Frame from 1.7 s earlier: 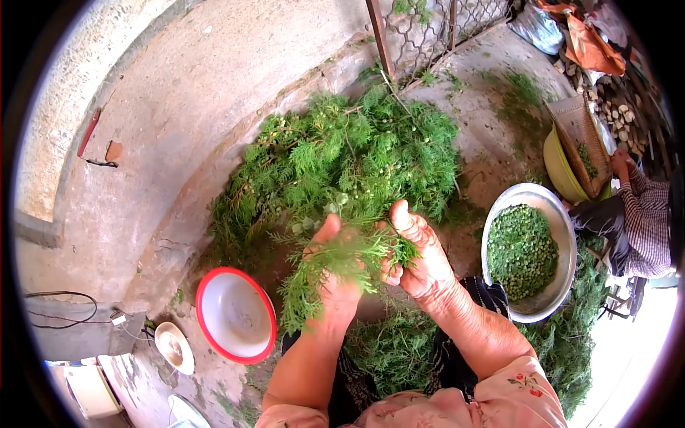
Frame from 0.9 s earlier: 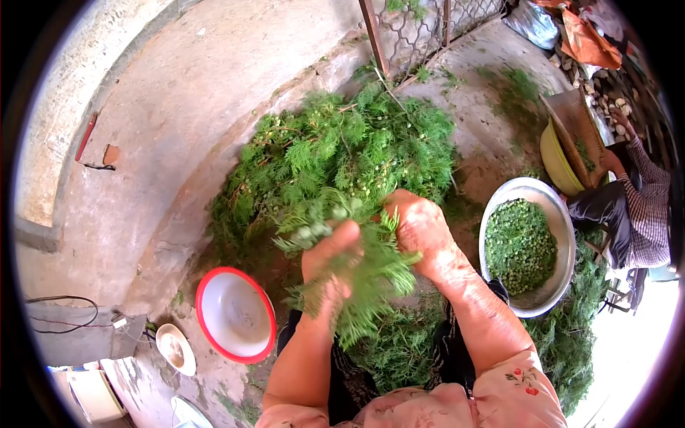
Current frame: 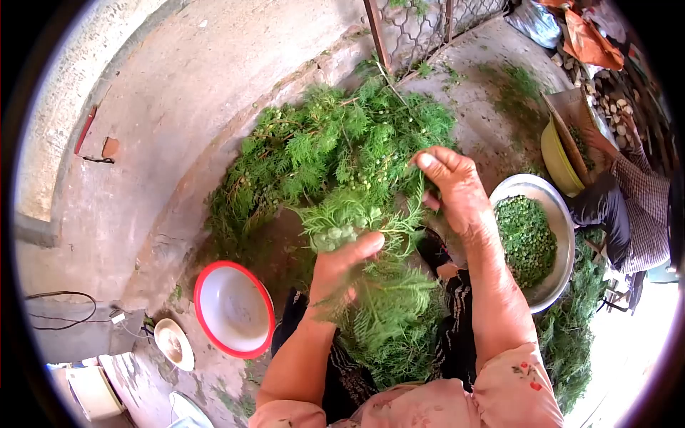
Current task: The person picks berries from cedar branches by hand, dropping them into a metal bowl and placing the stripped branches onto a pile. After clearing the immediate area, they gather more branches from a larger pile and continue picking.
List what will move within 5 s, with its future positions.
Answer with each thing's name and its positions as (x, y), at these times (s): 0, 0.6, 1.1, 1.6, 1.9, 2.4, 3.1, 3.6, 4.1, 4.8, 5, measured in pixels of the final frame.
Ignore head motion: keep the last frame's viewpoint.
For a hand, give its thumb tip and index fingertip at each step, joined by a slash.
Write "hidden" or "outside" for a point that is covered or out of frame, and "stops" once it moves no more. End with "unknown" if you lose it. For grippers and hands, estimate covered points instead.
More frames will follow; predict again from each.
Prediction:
leafy cedar branch with berries: (375, 251) (377, 273) (345, 302) (352, 376) (380, 416) outside outside (528, 365) (496, 383) (473, 343) (476, 357)
left hand: (381, 239)/(380, 235) (365, 270)/(361, 253) (315, 296)/(325, 282) (329, 387)/(333, 372) outside/(370, 419) outside outside/(531, 424) (521, 359)/(516, 337) (504, 356)/(509, 334) (464, 317)/(460, 301) (475, 330)/(472, 309)
right hand: (424, 156)/(418, 165) (427, 172)/(425, 186) (581, 241)/(568, 234) (556, 295)/(553, 290) (517, 302)/(514, 299) (518, 318)/(513, 314) outside/(537, 427) (537, 359)/(539, 351) (531, 375)/(541, 335) (525, 364)/(520, 362) (515, 363)/(503, 350)

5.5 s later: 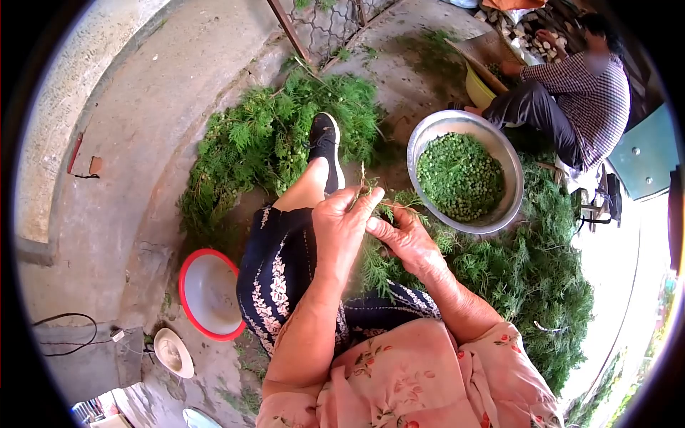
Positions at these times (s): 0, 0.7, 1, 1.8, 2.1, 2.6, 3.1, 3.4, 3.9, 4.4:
leafy cedar branch with berries: (377, 235) (387, 248) (383, 247) (358, 203) (358, 210) (345, 208) (358, 214) (362, 226) (376, 226) (351, 214)
left hand: (376, 192)/(374, 196) (386, 195)/(374, 206) (377, 191)/(365, 209) (314, 174)/(331, 165) (321, 174)/(336, 163) (301, 171)/(315, 172) (323, 175)/(323, 168) (323, 173)/(327, 168) (351, 179)/(351, 174) (321, 172)/(325, 168)
right hand: (365, 221)/(370, 208) (382, 232)/(378, 233) (396, 240)/(394, 261) (502, 162)/(495, 161) (392, 214)/(381, 209) (381, 272)/(389, 288) (353, 253)/(356, 264) (358, 276)/(366, 282) (407, 209)/(386, 245) (358, 333)/(367, 322)

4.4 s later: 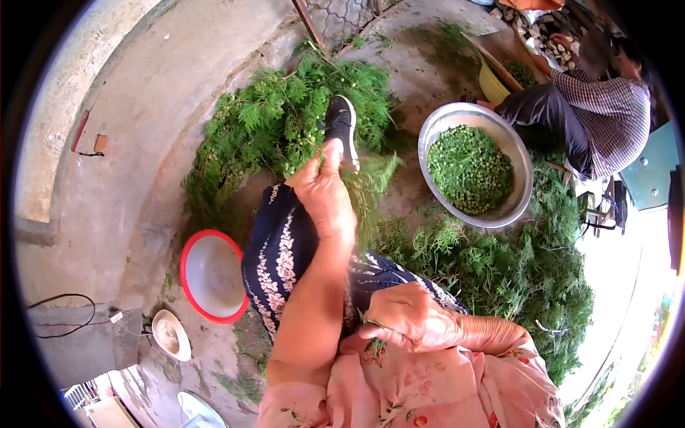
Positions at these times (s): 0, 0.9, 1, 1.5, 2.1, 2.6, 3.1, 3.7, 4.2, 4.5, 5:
leafy cedar branch with berries: (366, 196) (405, 223) (409, 225) hidden hidden hidden hidden hidden hidden hidden hidden
left hand: (338, 152)/(341, 148) (405, 184)/(406, 179) (407, 187)/(408, 181) (363, 172)/(367, 168) (217, 247)/(232, 230) (208, 298)/(215, 290) (210, 303)/(216, 297) (220, 296)/(223, 286) (216, 295)/(223, 285) (195, 266)/(203, 255) (217, 147)/(227, 146)
right hand: (372, 318)/(381, 307) (414, 205)/(417, 182) (409, 210)/(412, 192) (429, 244)/(431, 233) (355, 306)/(349, 309) (374, 282)/(367, 280) (347, 305)/(344, 302) (348, 287)/(346, 290) (361, 281)/(359, 282) (349, 273)/(350, 275) (258, 173)/(261, 177)

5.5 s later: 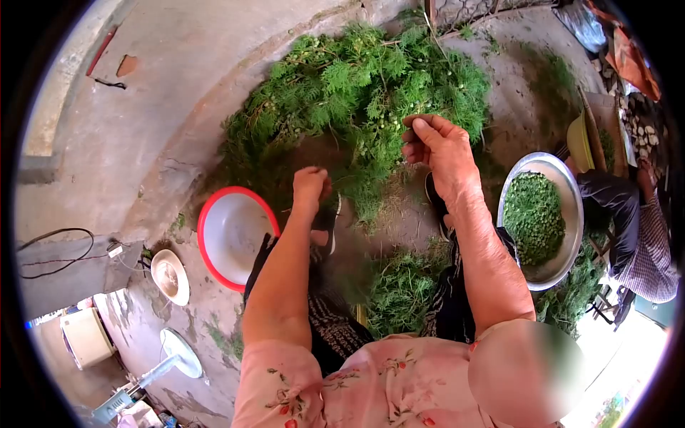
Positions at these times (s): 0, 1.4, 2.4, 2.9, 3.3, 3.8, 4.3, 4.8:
small cedar sprig: hidden (339, 156) (410, 113) (419, 116) (422, 125) (399, 106) (410, 108) (429, 100)
left hand: (324, 171)/(324, 171) (322, 138)/(320, 144) (401, 148)/(399, 126) (401, 130)/(399, 131) (405, 132)/(405, 137) (370, 110)/(378, 123) (392, 122)/(398, 133) (419, 133)/(419, 142)
right hand: (419, 122)/(409, 122) (415, 128)/(404, 128) (428, 104)/(424, 106) (441, 96)/(432, 101) (437, 113)/(436, 116) (420, 114)/(414, 100) (430, 107)/(424, 119) (447, 100)/(442, 110)

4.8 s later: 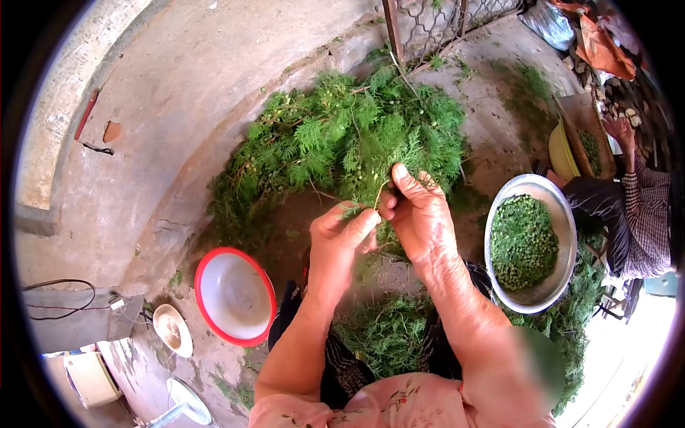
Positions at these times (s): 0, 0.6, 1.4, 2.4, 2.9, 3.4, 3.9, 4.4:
small cedar sprig: (382, 171) (371, 179) (364, 172) (367, 174) (364, 200) (314, 173) (301, 167) (298, 160)
left hand: (373, 209)/(375, 217) (365, 202)/(364, 200) (341, 200)/(347, 205) (335, 204)/(341, 213) (338, 204)/(340, 226) (292, 192)/(309, 192) (293, 190)/(317, 185) (294, 187)/(314, 183)
right hand: (400, 167)/(398, 178) (395, 178)/(388, 177) (419, 162)/(405, 172) (388, 171)/(383, 194) (355, 194)/(368, 219) (351, 198)/(355, 205) (330, 230)/(337, 236) (339, 217)/(335, 221)

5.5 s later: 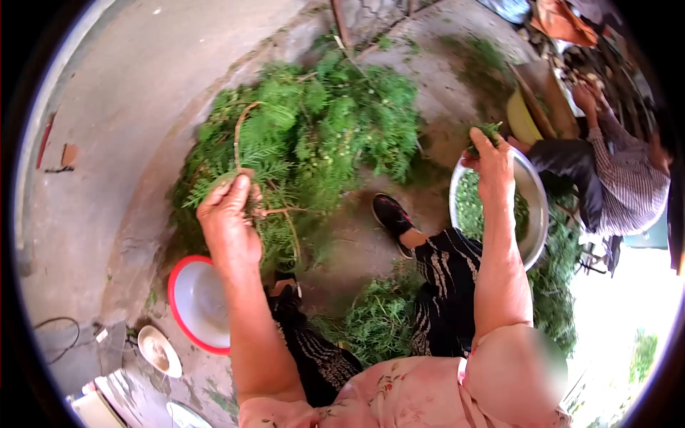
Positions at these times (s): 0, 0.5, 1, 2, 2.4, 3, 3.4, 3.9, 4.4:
long forked cedar branch: (262, 187) (306, 193) (291, 197) (327, 157) (340, 140) (290, 150) (313, 187) (313, 187) (303, 185)
left hand: (241, 175)/(244, 172) (272, 169)/(279, 167) (256, 170)/(270, 166) (286, 187)/(285, 169) (257, 179)/(242, 166) (301, 177)/(303, 178) (275, 166)/(285, 174) (286, 164)/(296, 172) (273, 165)/(282, 172)
right hand: (474, 133)/(473, 134) (510, 147)/(516, 139) (356, 249)/(352, 219) (348, 179)/(356, 190) (350, 174)/(358, 186) (327, 202)/(323, 191) (361, 160)/(353, 154) (324, 191)/(323, 198) (316, 215)/(315, 212)

